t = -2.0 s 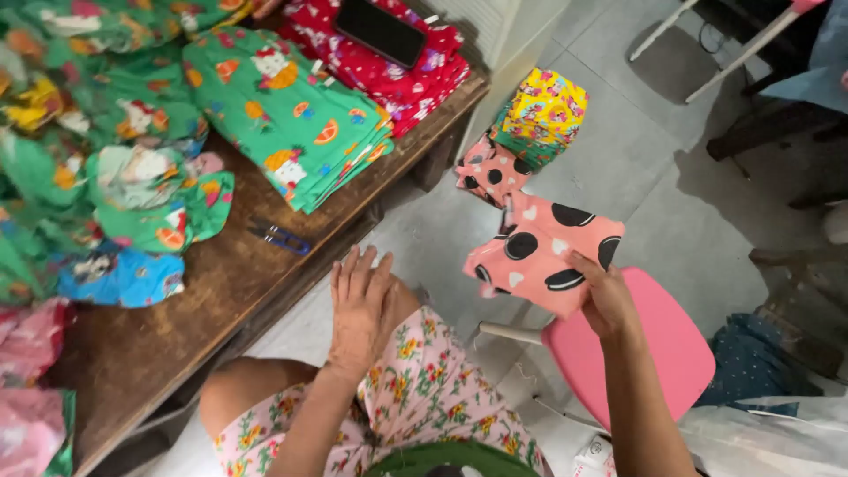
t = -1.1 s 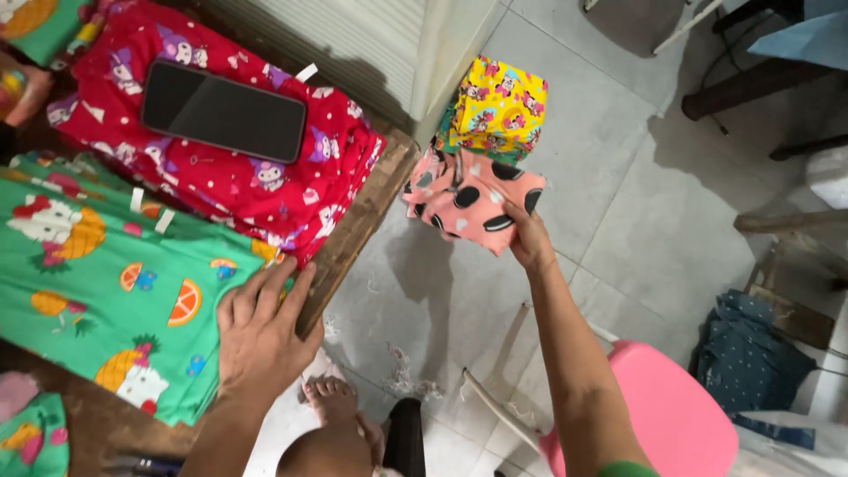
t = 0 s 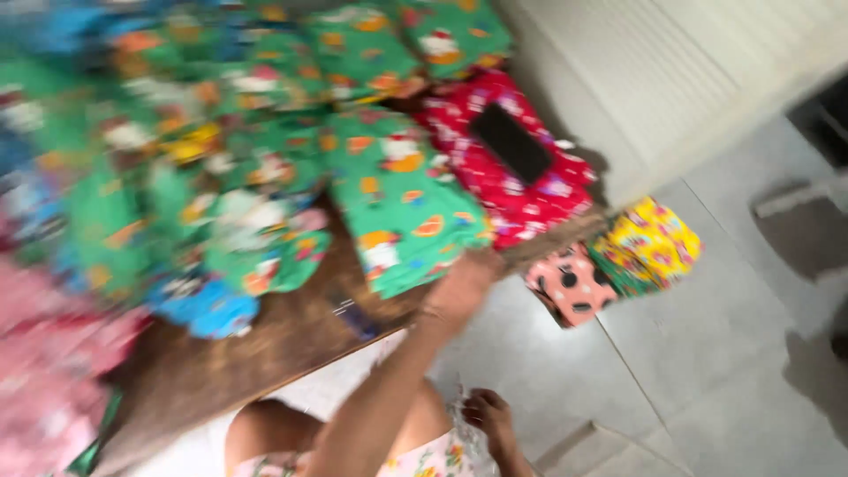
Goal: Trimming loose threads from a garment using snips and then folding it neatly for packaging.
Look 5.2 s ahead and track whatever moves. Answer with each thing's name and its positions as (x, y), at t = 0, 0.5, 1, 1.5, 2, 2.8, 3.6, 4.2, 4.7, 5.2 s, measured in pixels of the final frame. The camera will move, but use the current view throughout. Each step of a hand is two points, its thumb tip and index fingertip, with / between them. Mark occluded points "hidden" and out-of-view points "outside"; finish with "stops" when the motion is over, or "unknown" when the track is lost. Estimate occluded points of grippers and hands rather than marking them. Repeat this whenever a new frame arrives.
blue-handled thread snips: (351, 314) (351, 314) (341, 301) (359, 408) outside outside outside outside outside outside
green fruit-print garment: (262, 245) (262, 245) (262, 245) (241, 238) outside outside outside outside outside outside
left hand: (485, 279)/(499, 260) (254, 418)/(264, 420) (144, 311)/(110, 288) (158, 332)/(161, 325) outside outside outside outside outside outside
right hand: (475, 397)/(471, 394) (452, 383)/(458, 369) (306, 314)/(319, 309) (294, 440)/(302, 427) outside outside outside outside outside outside

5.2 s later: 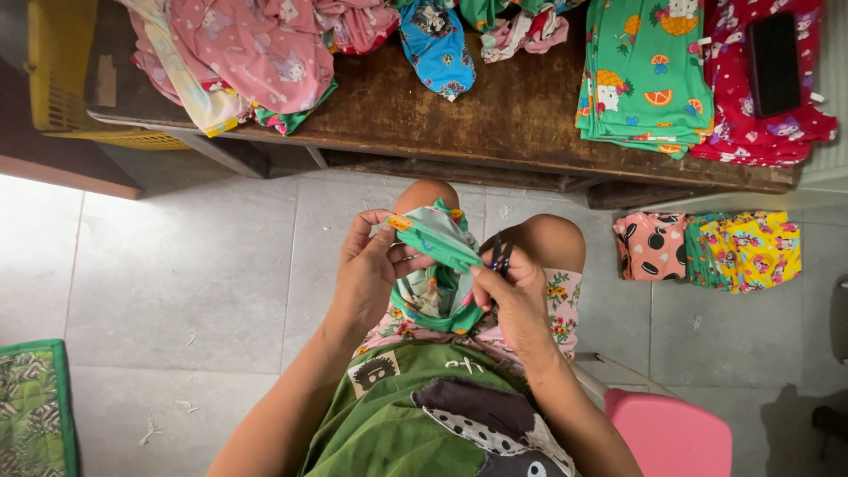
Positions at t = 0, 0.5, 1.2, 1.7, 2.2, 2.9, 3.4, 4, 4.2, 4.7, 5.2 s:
blue-handled thread snips: (500, 262) (501, 267) (484, 267) (503, 297) (491, 270) (504, 259) (477, 277) (471, 274) (470, 275) (496, 269) (518, 234)
left hand: (390, 227)/(393, 221) (416, 236)/(434, 241) (441, 255)/(435, 244) (441, 263)/(436, 241) (450, 275)/(443, 237) (433, 244)/(439, 266) (440, 244)/(447, 260) (447, 254)/(450, 265) (446, 256)/(447, 269) (444, 255)/(447, 267) (465, 283)/(469, 277)
right hand: (472, 268)/(481, 266) (470, 263)/(485, 239) (449, 263)/(461, 256) (463, 318)/(475, 322) (461, 271)/(470, 262) (483, 271)/(482, 268) (455, 276)/(461, 277) (452, 283)/(461, 297) (452, 281)/(466, 302) (473, 267)/(469, 274) (497, 230)/(495, 217)

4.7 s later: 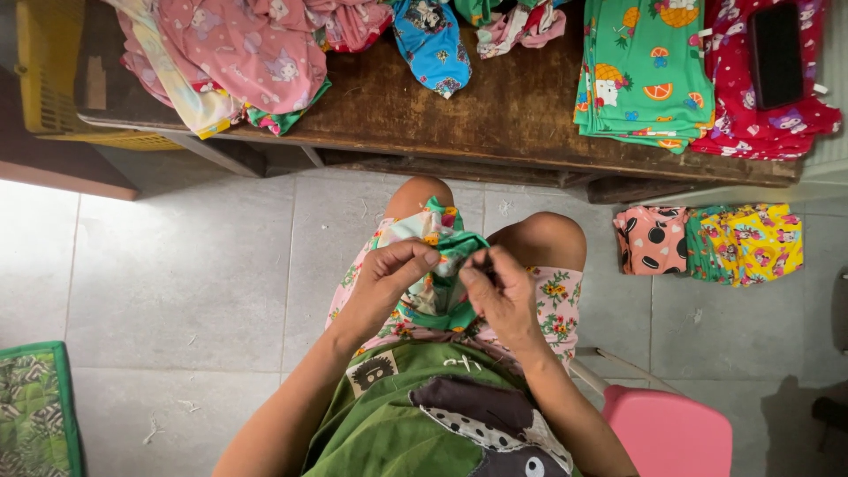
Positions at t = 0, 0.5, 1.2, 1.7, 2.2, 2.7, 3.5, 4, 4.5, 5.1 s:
blue-handled thread snips: (488, 270) (509, 234) (481, 243) (587, 211) (598, 236) (551, 365) (590, 300) (508, 392) (591, 359) (591, 342)
green fruit-print garment: (436, 265) (440, 268) (428, 269) (493, 313) (512, 278) (483, 298) (490, 309) (485, 334) (534, 292) (536, 287)
left hand: (434, 257)/(437, 269) (454, 286)/(458, 279) (399, 244)/(401, 245) (573, 293)/(583, 273) (572, 240)/(574, 229) (579, 266)/(576, 253) (555, 319)/(561, 294) (585, 302)/(605, 300) (484, 255)/(505, 254) (494, 142)/(514, 133)
right hand: (463, 269)/(461, 275) (488, 230)/(487, 217) (452, 247)/(458, 243) (562, 228)/(558, 230) (560, 253)/(565, 244) (552, 272)/(528, 280) (546, 293)/(547, 288) (474, 300)/(470, 301) (592, 294)/(600, 285) outside/(629, 440)

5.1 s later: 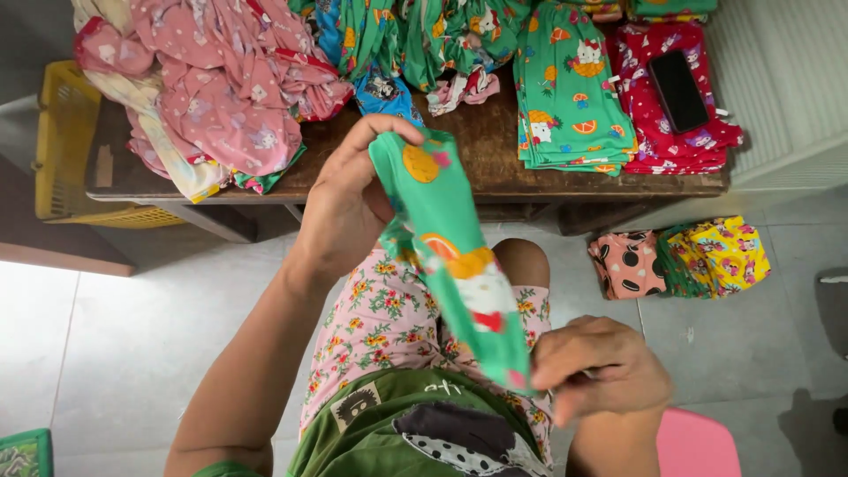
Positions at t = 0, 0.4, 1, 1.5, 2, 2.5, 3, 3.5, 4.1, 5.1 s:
blue-handled thread snips: (521, 312) (515, 296) (529, 303) (540, 308) (510, 310) (515, 300) (516, 298) (456, 374) (455, 308) (465, 302)
green fruit-print garment: (448, 252) (425, 298) (433, 284) (438, 286) (435, 262) (440, 266) (435, 265) (413, 285) (403, 277) (414, 276)
left hand: (400, 147)/(416, 142) (485, 281)/(519, 256) (438, 231)/(455, 211) (464, 248)/(456, 264) (434, 220)/(461, 219) (460, 274)/(464, 261) (439, 239)/(441, 228) (395, 244)/(421, 259) (428, 269)/(417, 263) (448, 278)/(440, 259)
right hand: (555, 401)/(549, 377) (505, 253)/(488, 235) (497, 303)/(511, 315) (502, 269)/(498, 269) (476, 296)/(477, 256) (520, 236)/(518, 240) (505, 248)/(505, 249) (444, 323)/(441, 342) (434, 311)/(441, 323) (448, 297)/(456, 304)

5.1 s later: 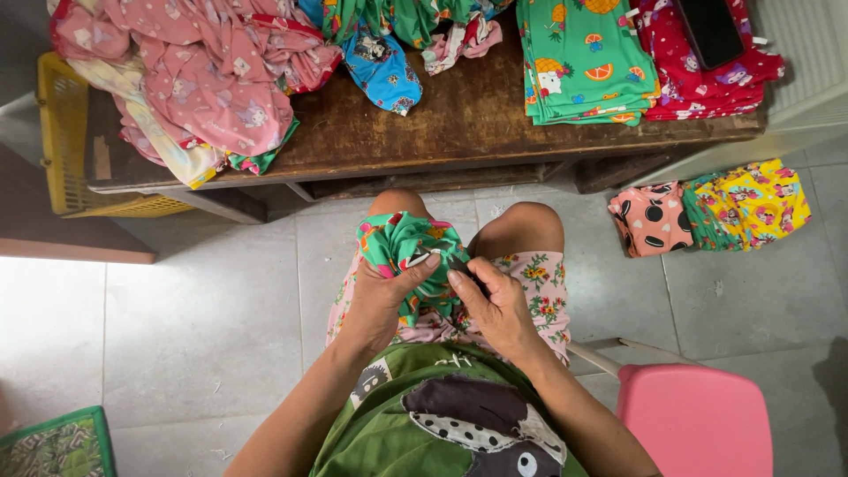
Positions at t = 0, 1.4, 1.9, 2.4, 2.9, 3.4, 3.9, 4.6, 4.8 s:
blue-handled thread snips: (472, 278) (489, 271) (491, 278) (483, 283) (485, 283) (511, 268) (519, 273) (538, 245) (498, 229)
green fruit-print garment: (411, 257) (410, 258) (411, 259) (413, 257) (416, 257) (419, 257) (429, 262) (430, 251) (382, 239)
left hand: (448, 257)/(437, 237) (460, 262)/(446, 252) (458, 252)/(444, 256) (463, 260)/(442, 274) (466, 260)/(445, 268) (468, 261)/(449, 271) (466, 307)/(459, 289) (430, 264)/(429, 263) (344, 199)/(362, 193)
right hand: (453, 275)/(463, 280) (464, 267)/(466, 259) (460, 280)/(464, 272) (467, 290)/(477, 292) (472, 289)/(482, 300) (486, 281)/(488, 271) (485, 274)/(495, 267) (507, 248)/(513, 239) (479, 240)/(483, 220)

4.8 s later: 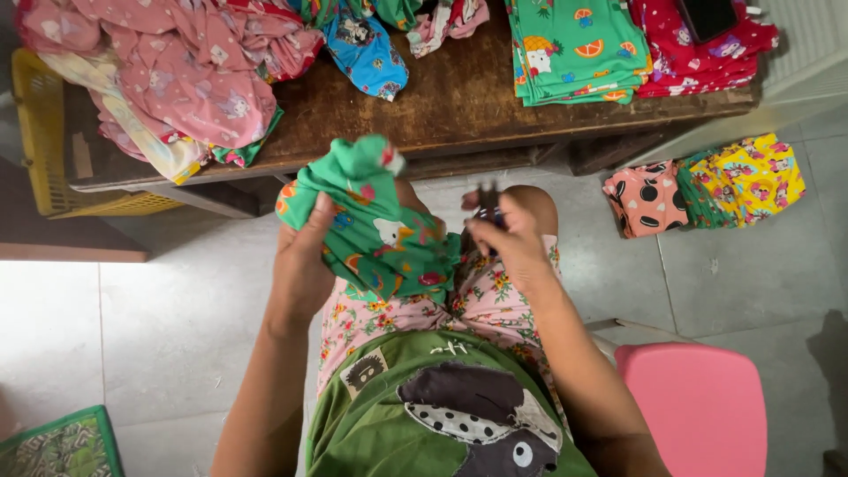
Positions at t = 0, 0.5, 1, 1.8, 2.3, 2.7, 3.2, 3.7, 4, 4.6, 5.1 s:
blue-handled thread snips: (489, 212) (496, 214) (780, 185) (595, 209) (582, 226) (596, 231) (575, 242) (585, 229) (553, 263) (538, 265) (535, 272)
green fruit-print garment: (368, 225) (337, 216) (390, 178) (437, 241) (437, 229) (447, 231) (440, 224) (436, 222) (422, 219) (426, 217) (430, 215)
left hand: (326, 185)/(345, 179) (285, 184)/(297, 164) (195, 133)/(224, 82) (348, 212)/(332, 223) (524, 277)/(525, 267) (343, 216)/(339, 212) (518, 190)/(533, 165) (537, 227)/(534, 235) (507, 228)/(511, 234) (513, 229)/(515, 236) (522, 242)/(526, 244)
right hand: (470, 224)/(473, 204) (477, 216)/(478, 216) (726, 170)/(730, 182) (574, 207)/(577, 213) (558, 220)/(564, 232) (573, 231)/(573, 237) (541, 253)/(553, 247) (562, 233)/(561, 233) (537, 252)/(535, 262) (529, 261)/(525, 271) (522, 262)/(517, 276)

